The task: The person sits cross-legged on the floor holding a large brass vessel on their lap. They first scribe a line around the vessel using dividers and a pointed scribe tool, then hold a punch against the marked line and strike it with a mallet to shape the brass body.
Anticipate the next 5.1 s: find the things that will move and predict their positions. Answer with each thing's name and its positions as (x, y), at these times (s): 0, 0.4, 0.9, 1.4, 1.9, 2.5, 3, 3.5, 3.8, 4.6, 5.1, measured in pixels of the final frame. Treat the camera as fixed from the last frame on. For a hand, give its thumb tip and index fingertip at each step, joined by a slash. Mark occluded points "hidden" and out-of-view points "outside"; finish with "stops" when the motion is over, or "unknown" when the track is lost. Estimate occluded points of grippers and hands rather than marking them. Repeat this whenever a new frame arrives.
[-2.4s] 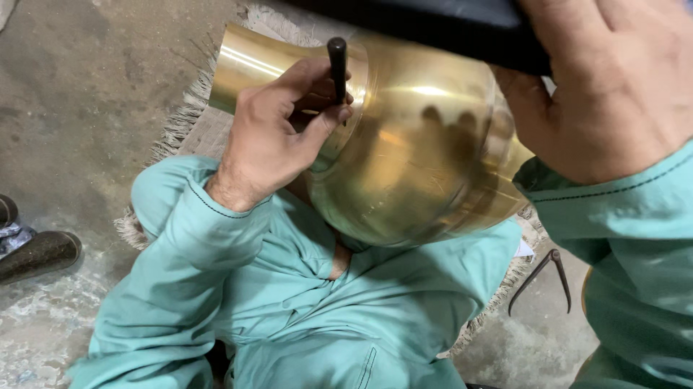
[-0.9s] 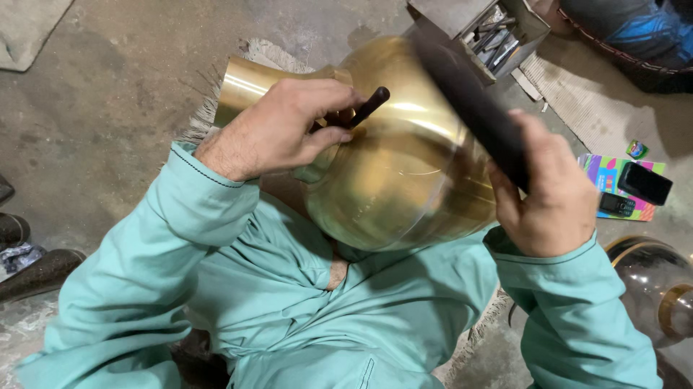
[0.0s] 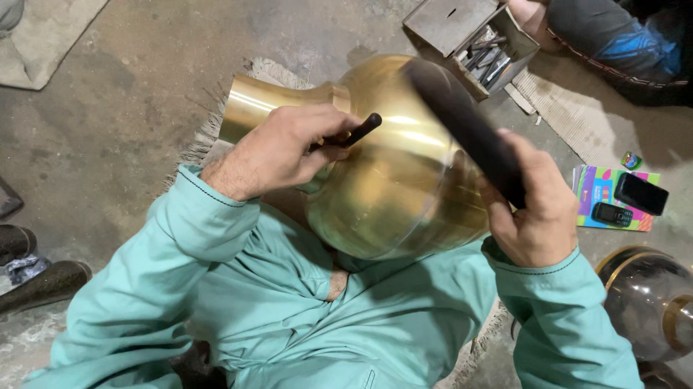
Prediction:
dark metal punch: (360, 132) (354, 133) (351, 140) (350, 100) (359, 99) (357, 102) (347, 108) (350, 108) (353, 106) (344, 111) (335, 117)
dark flat wooden mallet: (468, 132) (464, 134) (433, 139) (465, 144) (487, 111) (500, 96) (487, 87) (518, 82) (464, 93) (385, 86) (370, 82)
left hand: (340, 157)/(356, 125) (332, 158)/(349, 123) (335, 160)/(346, 126) (342, 132)/(346, 87) (346, 130)/(360, 87) (343, 134)/(351, 97) (336, 143)/(342, 101) (340, 138)/(349, 97) (339, 135)/(348, 94) (331, 142)/(338, 102) (325, 147)/(326, 110)
right hand: (485, 184)/(501, 136) (484, 183)/(496, 136) (485, 186)/(494, 135) (486, 217)/(495, 151) (507, 179)/(526, 119) (484, 162)/(501, 106) (473, 158)/(498, 99) (476, 148)/(508, 110) (467, 160)/(490, 112) (450, 144)/(469, 96) (446, 142)/(461, 91)

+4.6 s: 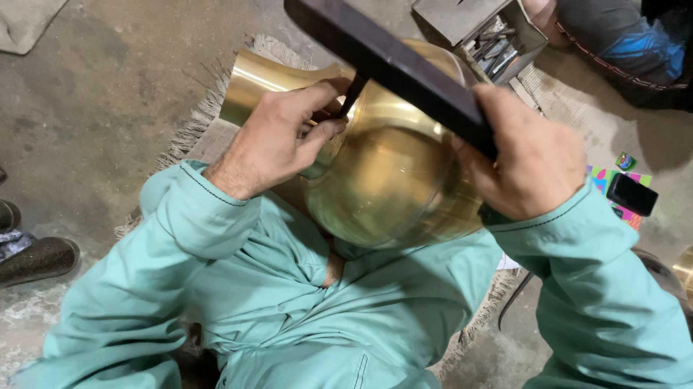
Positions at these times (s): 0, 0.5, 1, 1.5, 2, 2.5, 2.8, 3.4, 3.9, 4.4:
dark metal punch: (353, 93) (343, 99) (343, 112) (343, 99) (333, 109) (324, 118) (317, 118) (357, 88) (365, 98) (364, 100)
dark flat wooden mallet: (398, 69) (384, 63) (445, 56) (407, 73) (382, 90) (357, 92) (327, 79) (480, 119) (446, 112) (445, 95)
left hand: (338, 126)/(348, 84) (331, 130)/(335, 91) (340, 136)/(339, 95) (334, 128)/(337, 88) (329, 134)/(327, 95) (329, 138)/(320, 108) (329, 140)/(320, 117) (349, 121)/(357, 70) (345, 125)/(362, 82) (346, 128)/(359, 89)
right hand: (461, 133)/(485, 84) (458, 131)/(479, 78) (465, 125)/(508, 81) (461, 127)/(490, 89) (452, 124)/(472, 90) (442, 123)/(456, 94) (446, 131)/(452, 108) (479, 191)/(509, 136) (482, 175)/(501, 113) (472, 153)/(505, 92)

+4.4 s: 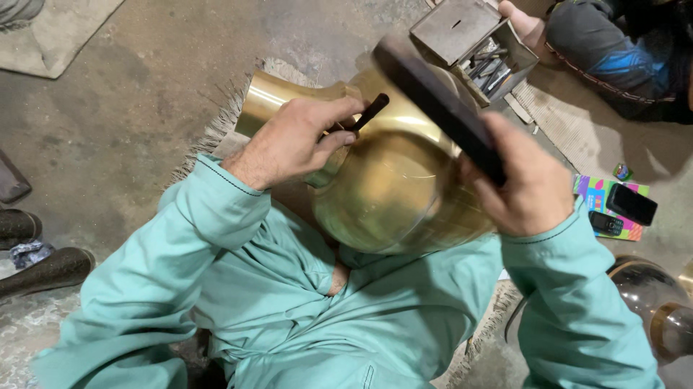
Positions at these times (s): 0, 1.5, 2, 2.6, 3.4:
dark flat wooden mallet: (442, 108) (526, 97) (454, 111) (480, 112) (438, 129)
right hand: (468, 160)/(495, 105) (479, 168)/(506, 126) (476, 167)/(499, 114) (471, 162)/(493, 116) (474, 178)/(484, 130)

